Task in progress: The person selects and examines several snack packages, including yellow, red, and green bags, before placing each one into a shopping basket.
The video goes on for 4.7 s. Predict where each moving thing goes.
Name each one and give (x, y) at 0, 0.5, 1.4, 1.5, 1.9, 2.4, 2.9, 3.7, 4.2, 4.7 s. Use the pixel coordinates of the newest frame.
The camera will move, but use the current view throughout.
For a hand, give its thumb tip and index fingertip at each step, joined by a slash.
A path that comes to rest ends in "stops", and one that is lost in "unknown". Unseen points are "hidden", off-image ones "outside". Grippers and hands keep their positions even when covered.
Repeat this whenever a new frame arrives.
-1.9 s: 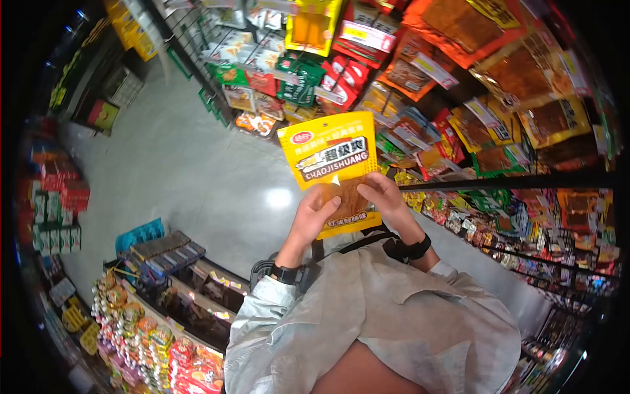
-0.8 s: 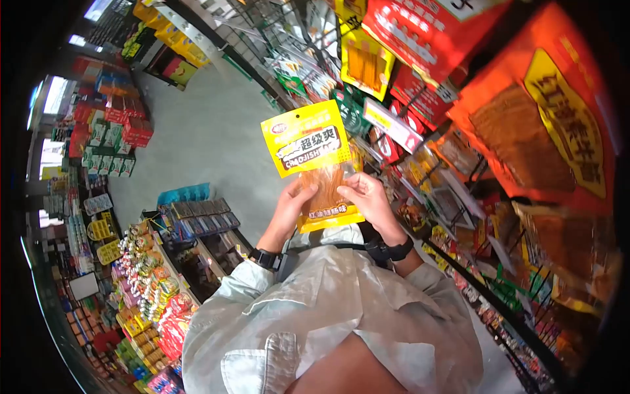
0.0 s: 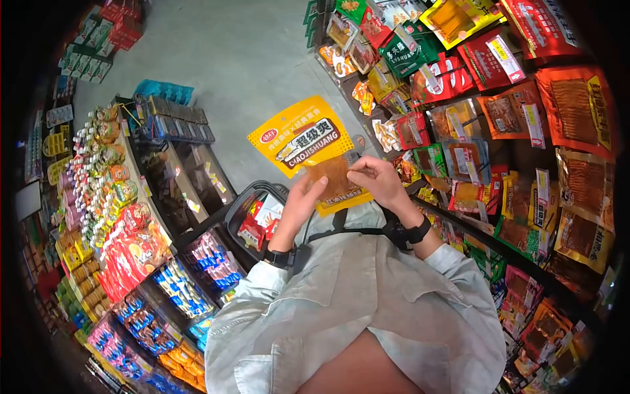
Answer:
yellow Chaojishuang snack bag: (315, 158) (356, 134) (315, 76) (294, 65) (268, 35) outside outside (235, 15) (230, 69) (246, 170)
left hand: (324, 179)/(324, 171) (364, 159)/(363, 151) (325, 86)/(327, 86) (299, 78)/(305, 76) (266, 48)/(273, 49) outside outside (205, 19)/(219, 23) (204, 58)/(219, 65) (199, 163)/(226, 162)
right hand: (350, 176)/(351, 175) (391, 159)/(394, 158) (351, 79)/(349, 77) (328, 69)/(324, 67) (291, 27)/(293, 27) outside outside (218, 12)/(236, 11) (210, 82)/(225, 84) (213, 157)/(238, 160)

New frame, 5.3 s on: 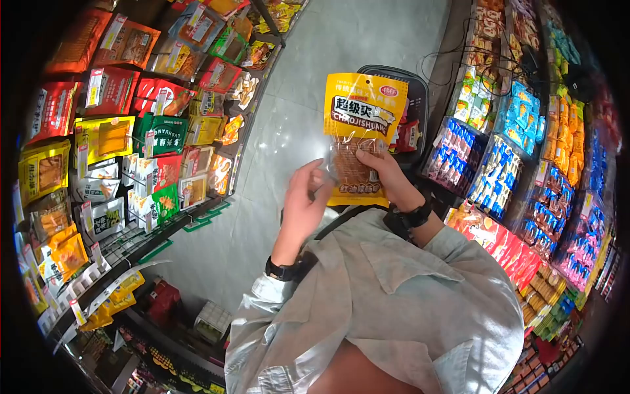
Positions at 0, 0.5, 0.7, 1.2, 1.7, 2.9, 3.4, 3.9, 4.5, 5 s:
yellow Chaojishuang snack bag: (361, 140) (270, 176) (263, 193) (285, 194) (365, 142) (409, 114) stops
left hand: (326, 182)/(320, 166) (264, 221)/(264, 212) (247, 229)/(247, 224) (258, 226)/(258, 220) (339, 179)/(336, 164) (285, 175)/(287, 165) (189, 182)/(192, 176) (84, 85)/(83, 83) (68, 52)/(65, 66) unknown
right hand: (359, 152)/(350, 146) (264, 201)/(261, 191) (266, 206)/(264, 196) (279, 209)/(277, 197) (374, 156)/(368, 144) (320, 136)/(318, 135) (243, 168)/(250, 165) (217, 118)/(231, 113) (209, 62)/(213, 62) (128, 34)/(128, 32)

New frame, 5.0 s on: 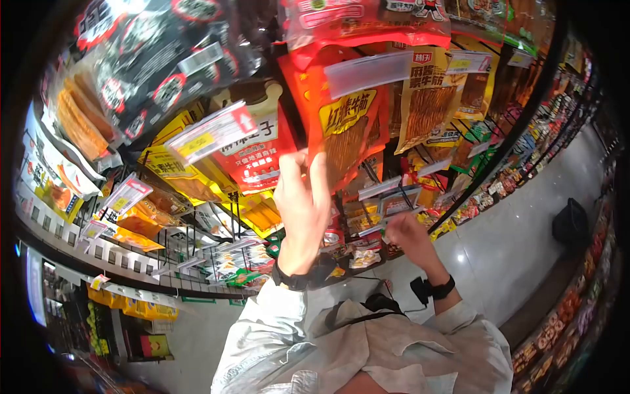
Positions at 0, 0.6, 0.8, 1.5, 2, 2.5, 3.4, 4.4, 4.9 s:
red-orange snack bag with yellow label: (345, 118) (392, 210) (381, 301) (402, 369) (384, 380) (322, 388) outside (364, 389) outside
left hand: (320, 156)/(309, 161) (318, 239)/(319, 222) (344, 312)/(353, 292) outside/(394, 388) outside outside outside outside outside
right hand: (390, 231)/(392, 227) (399, 284)/(402, 262) (373, 346)/(378, 330) outside/(406, 390) outside outside outside outside outside

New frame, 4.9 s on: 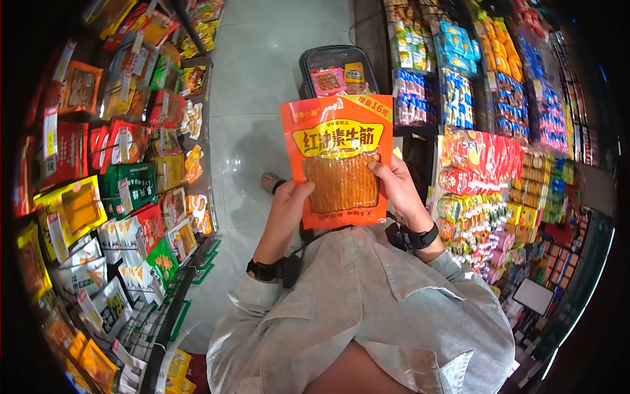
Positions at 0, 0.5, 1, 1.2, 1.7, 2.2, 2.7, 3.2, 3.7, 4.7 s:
red-orange snack bag with yellow label: (340, 161) (326, 149) (384, 74) (398, 76) (428, 77) (358, 90) stops
left hand: (311, 185)/(319, 179) (306, 171)/(310, 166) (400, 110)/(397, 100) (389, 95)/(380, 84) (416, 91)/(411, 82) (397, 94)/(389, 86) (312, 96)/(313, 91) (185, 141)/(186, 137) (128, 109)/(129, 107) unknown
right hand: (371, 163)/(362, 157) (362, 149)/(359, 130) (408, 95)/(390, 94) (419, 88)/(406, 88) (443, 91)/(431, 88) (429, 79)/(414, 76) (342, 54)/(334, 58) (207, 89)/(203, 93) (120, 73)/(117, 76) unknown

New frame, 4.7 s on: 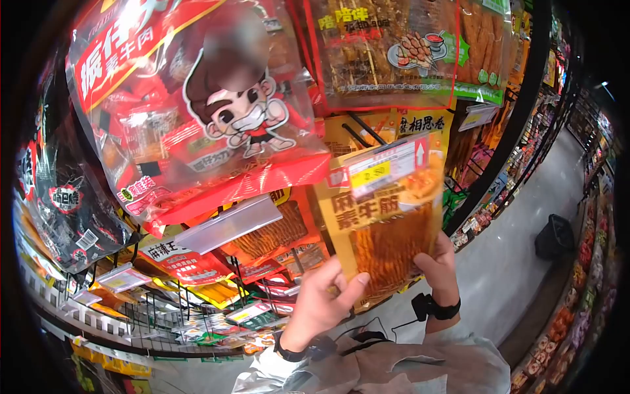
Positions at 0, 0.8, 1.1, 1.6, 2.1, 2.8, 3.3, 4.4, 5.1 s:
golden-tan snack bag: (386, 222) (327, 357) outside outside outside outside outside outside outside
left hand: (363, 276)/(362, 266) (309, 371)/(318, 363) outside outside outside outside outside outside outside
right hand: (413, 255)/(414, 226) (338, 382)/(337, 378) outside outside outside outside outside outside outside

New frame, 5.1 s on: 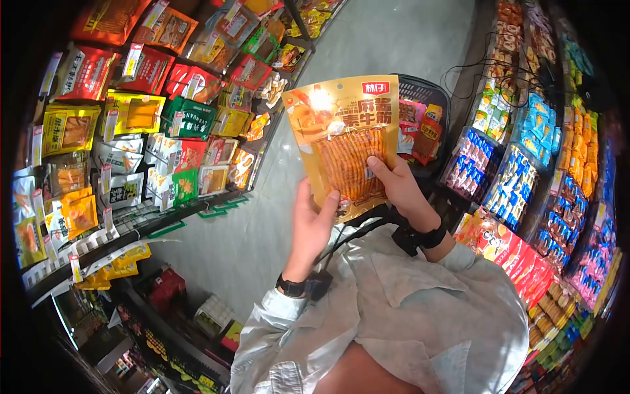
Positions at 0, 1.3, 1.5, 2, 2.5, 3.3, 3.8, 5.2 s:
golden-tan snack bag: (346, 146) (301, 211) (319, 215) (382, 220) (413, 220) (368, 143) (407, 150) (384, 98)
left hand: (334, 192)/(326, 172) (279, 218)/(291, 211) (300, 222)/(310, 214) (372, 232)/(376, 225) (404, 232)/(405, 226) (323, 161)/(349, 158) (358, 173)/(377, 182) (351, 145)/(365, 131)
right hand: (370, 158)/(360, 156) (316, 224)/(318, 210) (334, 225)/(335, 213) (408, 232)/(398, 223) (437, 228)/(428, 219) (329, 171)/(349, 151) (411, 168)/(412, 159) (395, 96)/(389, 93)

